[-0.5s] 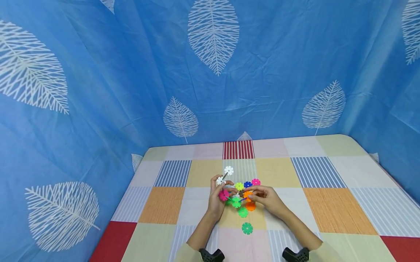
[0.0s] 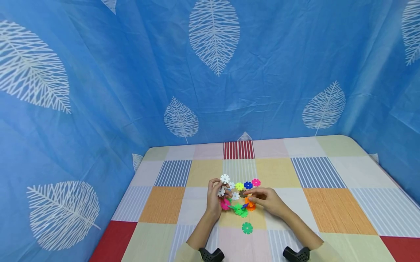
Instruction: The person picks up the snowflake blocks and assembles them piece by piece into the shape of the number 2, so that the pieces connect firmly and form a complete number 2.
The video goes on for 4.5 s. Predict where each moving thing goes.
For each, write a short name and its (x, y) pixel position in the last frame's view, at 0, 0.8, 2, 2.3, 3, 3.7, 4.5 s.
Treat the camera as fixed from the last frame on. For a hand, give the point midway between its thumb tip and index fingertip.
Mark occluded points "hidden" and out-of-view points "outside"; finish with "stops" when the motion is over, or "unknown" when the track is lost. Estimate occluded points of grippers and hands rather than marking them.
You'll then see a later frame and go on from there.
multicolored snowflake block chain: (225, 204) (222, 207) (230, 215) (229, 215) (229, 215) (227, 217) (187, 191)
orange snowflake block: (251, 207) (252, 201) (246, 190) (246, 190) (246, 191) (244, 192) (193, 160)
teal green snowflake block: (247, 229) (247, 229) (247, 229) (247, 229) (247, 229) (247, 229) (237, 224)
left hand: (222, 182) (220, 178) (240, 189) (240, 190) (240, 189) (238, 189) (189, 163)
right hand: (249, 197) (253, 203) (249, 192) (249, 193) (249, 194) (246, 194) (227, 216)

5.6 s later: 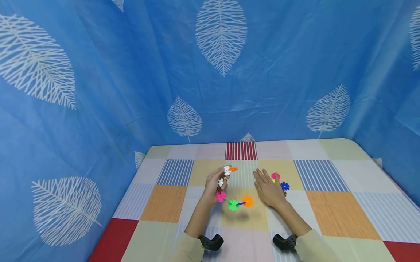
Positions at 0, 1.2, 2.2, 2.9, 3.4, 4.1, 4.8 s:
multicolored snowflake block chain: (220, 196) (232, 212) stops
orange snowflake block: (233, 169) (246, 186) (246, 188) (243, 185) (243, 186) stops
teal green snowflake block: hidden hidden hidden (268, 194) (267, 194) (258, 187) (258, 189)
brown snowflake block: (284, 194) (294, 195) stops
left hand: (228, 168) (240, 187) stops
right hand: (256, 178) (257, 184) (254, 186) (260, 184) (268, 194) (263, 188) (260, 191)

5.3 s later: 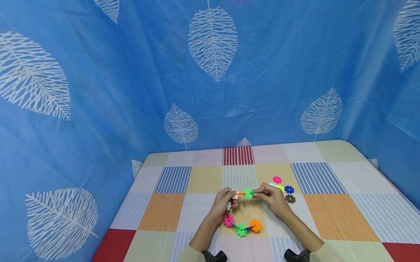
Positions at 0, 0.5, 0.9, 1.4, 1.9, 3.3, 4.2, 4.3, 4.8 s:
light blue snowflake block: hidden (265, 191) (267, 192) (261, 187) (258, 191) (259, 191) (256, 186) stops
pink snowflake block: (277, 180) (277, 180) (277, 180) (277, 180) (277, 180) (280, 181) (265, 183) stops
right hand: (258, 196) (262, 189) (266, 193) (263, 185) (260, 189) (280, 181) (268, 186) stops

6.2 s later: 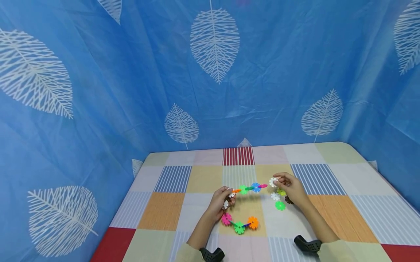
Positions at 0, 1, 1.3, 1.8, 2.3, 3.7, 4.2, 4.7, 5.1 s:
multicolored snowflake block chain: (226, 218) (227, 219) (227, 218) (221, 200) (238, 173) (254, 186) stops
orange snowflake block: (237, 191) (237, 192) (237, 192) (233, 189) (243, 173) (252, 191) stops
light green snowflake block: (244, 190) (245, 191) (244, 191) (240, 189) (249, 175) (249, 197) stops
teal green snowflake block: (250, 188) (250, 190) (250, 190) (246, 189) (254, 176) (246, 201) stops
light blue snowflake block: (256, 187) (257, 190) (256, 189) (253, 189) (259, 178) (243, 206) (243, 205) stops
pink snowflake block: (263, 186) (264, 189) (263, 189) (260, 189) (265, 181) (239, 210) (239, 209) stops
white snowflake block: (274, 182) (269, 188) (269, 189) (265, 191) (270, 184) (234, 216) (236, 215) stops
white snowflake block: (276, 196) hidden hidden hidden hidden hidden (276, 195) (246, 209) (244, 210)
left hand: (234, 192) (235, 193) (234, 193) (228, 185) (216, 181) (225, 199) (237, 219) (237, 214) (238, 213)
right hand: (276, 181) (270, 185) (269, 185) (267, 189) (271, 182) (268, 196) (275, 197) (247, 212) (245, 214)

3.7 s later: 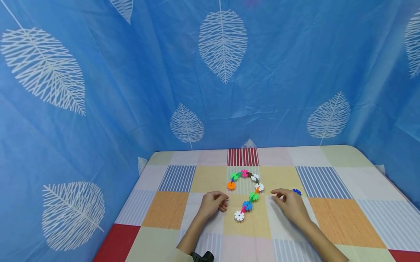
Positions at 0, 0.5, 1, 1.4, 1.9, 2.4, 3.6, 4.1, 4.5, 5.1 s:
teal green snowflake block: (251, 202) (251, 201) (251, 199) (252, 199) (252, 197) (252, 197) (251, 193) stops
light blue snowflake block: (247, 206) (247, 205) (248, 203) (249, 202) (248, 200) (248, 201) (247, 196) stops
pink snowflake block: (243, 210) (244, 210) (245, 207) (245, 207) (246, 205) (245, 205) (244, 199) stops
white snowflake block: (239, 216) (240, 215) (241, 212) (242, 212) (242, 211) (241, 210) (240, 204) stops
white snowflake block: hidden (281, 196) (251, 209) (249, 210) (248, 209) (248, 209) (246, 203) stops
yellow snowflake block: (287, 192) (287, 192) (287, 192) (287, 192) (287, 192) (287, 191) (253, 204) stops
left hand: (230, 198) (242, 219) (242, 214) (243, 213) (243, 212) (242, 210) (241, 205) stops
right hand: (273, 197) (280, 199) (252, 212) (250, 214) (250, 211) (288, 192) (257, 204) (256, 206) (265, 202) (282, 205)

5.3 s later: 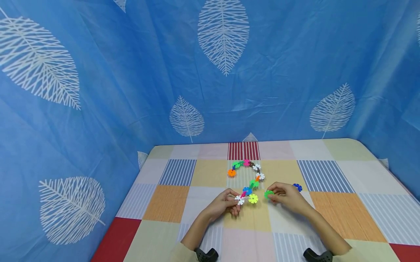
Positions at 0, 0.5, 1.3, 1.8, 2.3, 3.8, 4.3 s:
light green snowflake block: (268, 194) (261, 195) (258, 202) (260, 203) (260, 200) stops
dark blue snowflake block: (298, 187) (298, 187) (298, 187) (298, 186) (297, 184) (266, 197) (265, 198)
right hand: (270, 196) (264, 196) (261, 204) (286, 182) (297, 185) (269, 197) (267, 198)

